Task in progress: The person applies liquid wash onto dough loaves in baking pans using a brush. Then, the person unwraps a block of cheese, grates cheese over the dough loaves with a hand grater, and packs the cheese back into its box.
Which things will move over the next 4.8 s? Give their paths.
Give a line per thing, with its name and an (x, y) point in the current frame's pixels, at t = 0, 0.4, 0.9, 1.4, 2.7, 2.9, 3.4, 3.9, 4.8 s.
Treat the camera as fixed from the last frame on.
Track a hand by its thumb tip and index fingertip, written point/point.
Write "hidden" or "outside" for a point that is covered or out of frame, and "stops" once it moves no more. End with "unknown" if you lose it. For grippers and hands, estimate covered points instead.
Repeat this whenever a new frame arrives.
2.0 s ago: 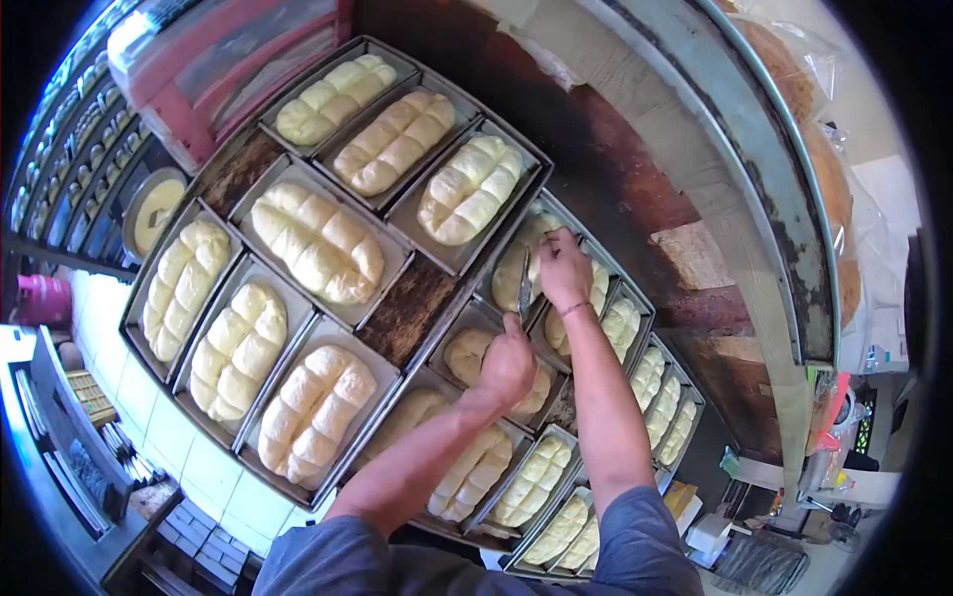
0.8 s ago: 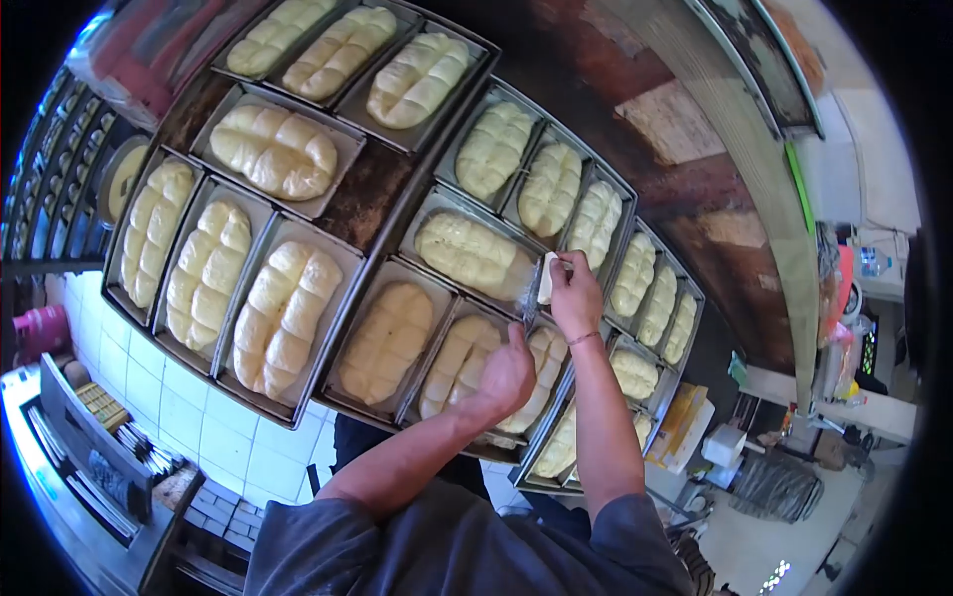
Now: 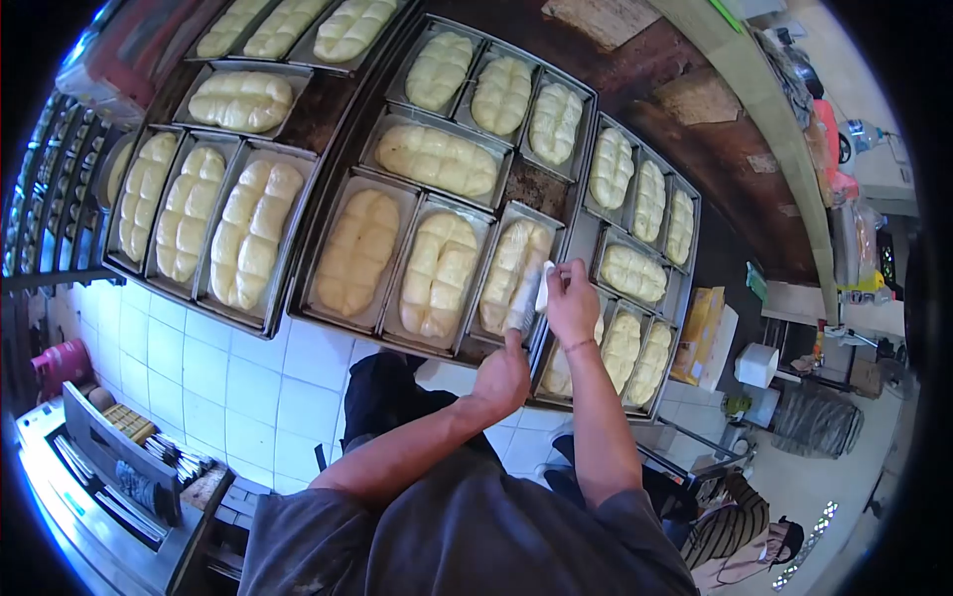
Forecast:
metal hand grater: (524, 298) (514, 317) (446, 308) (431, 234) (319, 238) (299, 200) (278, 66) (335, 9) outside
pale piece of cheese: (545, 285) (534, 298) (454, 298) (424, 257) (398, 243) (366, 211) (304, 64) (357, 17) outside
left hand: (521, 363)/(512, 342) (497, 382)/(491, 365) (435, 369)/(426, 352) (422, 296)/(411, 278) (307, 309)/(300, 290) (280, 278)/(277, 259) (249, 120)/(253, 107) (327, 48)/(328, 43) (340, 28)/(341, 23)
right hand: (552, 277)/(559, 276) (542, 285)/(549, 288) (458, 278)/(466, 279) (432, 226)/(444, 230) (423, 234)/(403, 243) (394, 203)/(364, 212) (300, 57)/(318, 54) (360, 3)/(377, 5) outside

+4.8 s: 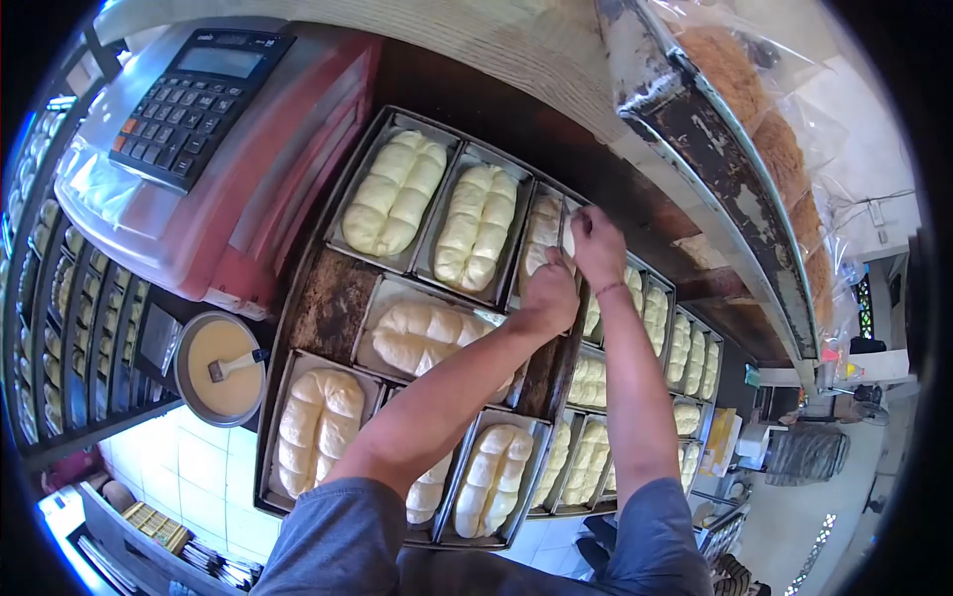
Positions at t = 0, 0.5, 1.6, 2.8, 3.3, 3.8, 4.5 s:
metal hand grater: (558, 226) (557, 278) (482, 187) (412, 166) (367, 193) (388, 313) (487, 378)
pale piece of cheese: (570, 234) (572, 273) hidden hidden hidden (389, 299) (451, 418)
left hand: (559, 280)/(548, 262) (553, 340)/(542, 320) (485, 247)/(469, 219) (412, 223)/(399, 201) (372, 266)/(351, 237) (399, 395)/(380, 373) (476, 446)/(461, 421)
right hand: (575, 209)/(578, 209) (581, 251)/(585, 255) (496, 152)/(505, 158) (428, 129)/(447, 134) (372, 150)/(392, 154) (384, 273)/(402, 281) (503, 336)/(515, 346)

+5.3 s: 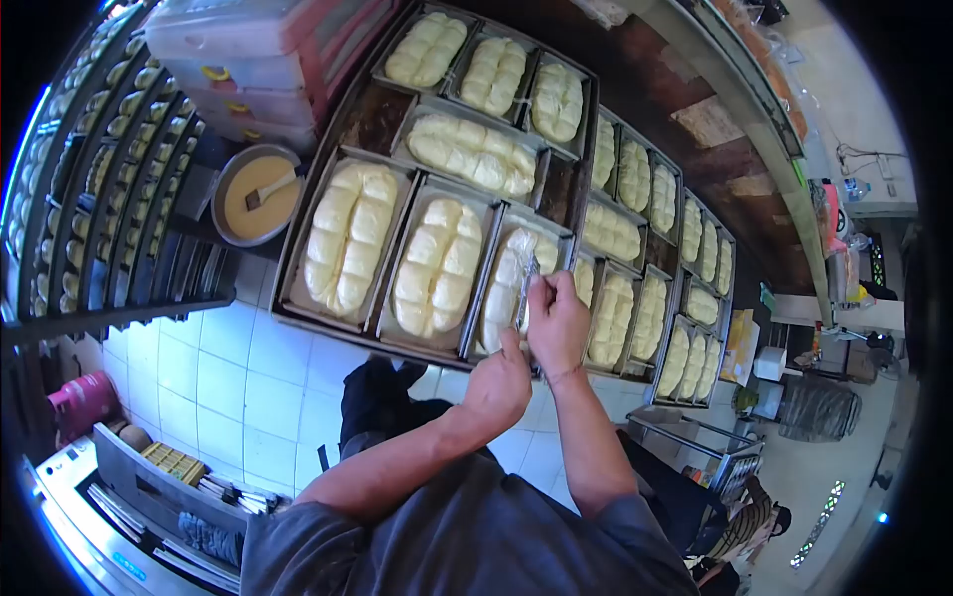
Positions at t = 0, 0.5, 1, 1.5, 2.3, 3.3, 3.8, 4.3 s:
metal hand grater: (526, 294) (540, 309) (475, 263) (431, 300) (385, 232) (321, 245) (343, 190) (354, 194)
pale piece of cheese: (542, 292) (560, 265) (488, 216) (439, 294) (396, 244) (317, 242) (380, 148) (455, 185)
left hand: (520, 360)/(511, 348) (535, 372)/(524, 357) (476, 332)/(463, 316) (418, 367)/(410, 354) (379, 305)/(370, 285) (317, 315)/(308, 299) (335, 260)/(329, 247) (349, 266)/(339, 251)
right hand: (542, 266)/(550, 277) (569, 254)/(575, 266) (491, 203)/(502, 212) (443, 257)/(457, 269) (405, 219)/(410, 224) (325, 197)/(341, 203) (389, 115)/(404, 127) (466, 159)/(471, 161)

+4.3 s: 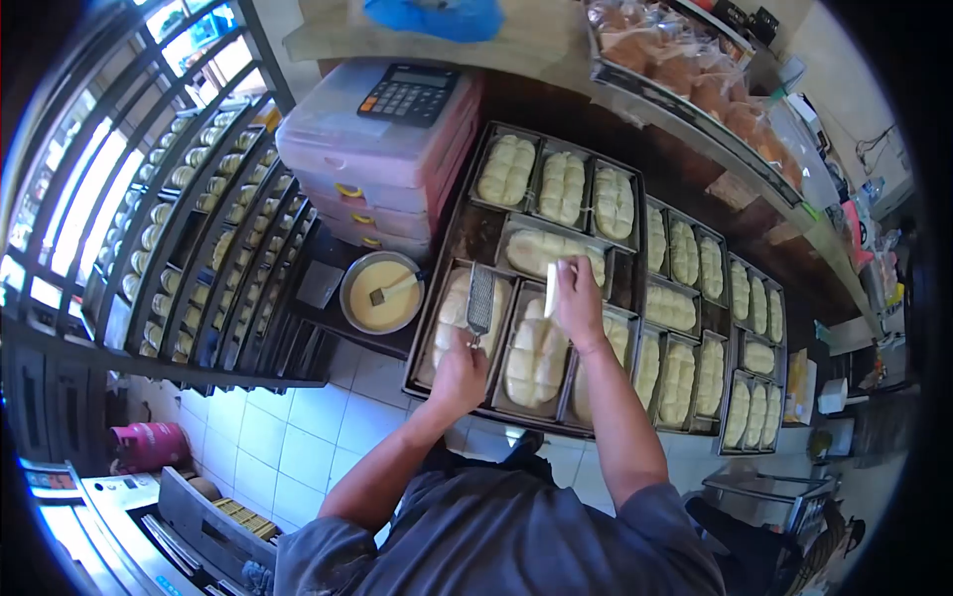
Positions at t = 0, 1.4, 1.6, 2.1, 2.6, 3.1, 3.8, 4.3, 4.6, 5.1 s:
metal hand grater: (479, 298) (774, 382) (782, 380) (802, 375) (814, 381) (822, 387) (809, 379) hidden hidden hidden
pale piece of cheese: (551, 289) (771, 426) (797, 406) (824, 410) (804, 388) hidden hidden hidden hidden hidden
left hand: (477, 351)/(470, 340) (767, 415)/(764, 408) (778, 414)/(775, 405) (798, 401)/(796, 396) (811, 404)/(809, 400) (817, 410)/(815, 405) (802, 405)/(800, 395) (803, 403)/(803, 389) (806, 401)/(811, 390) (807, 391)/(806, 368)
right hand: (557, 270)/(560, 270) (774, 413)/(774, 404) (796, 408)/(796, 409) (824, 412)/(826, 408) (804, 389)/(804, 386) (817, 398)/(815, 401) (808, 385)/(807, 385) (816, 408)/(817, 403) (815, 409)/(816, 405) (805, 410)/(807, 402)

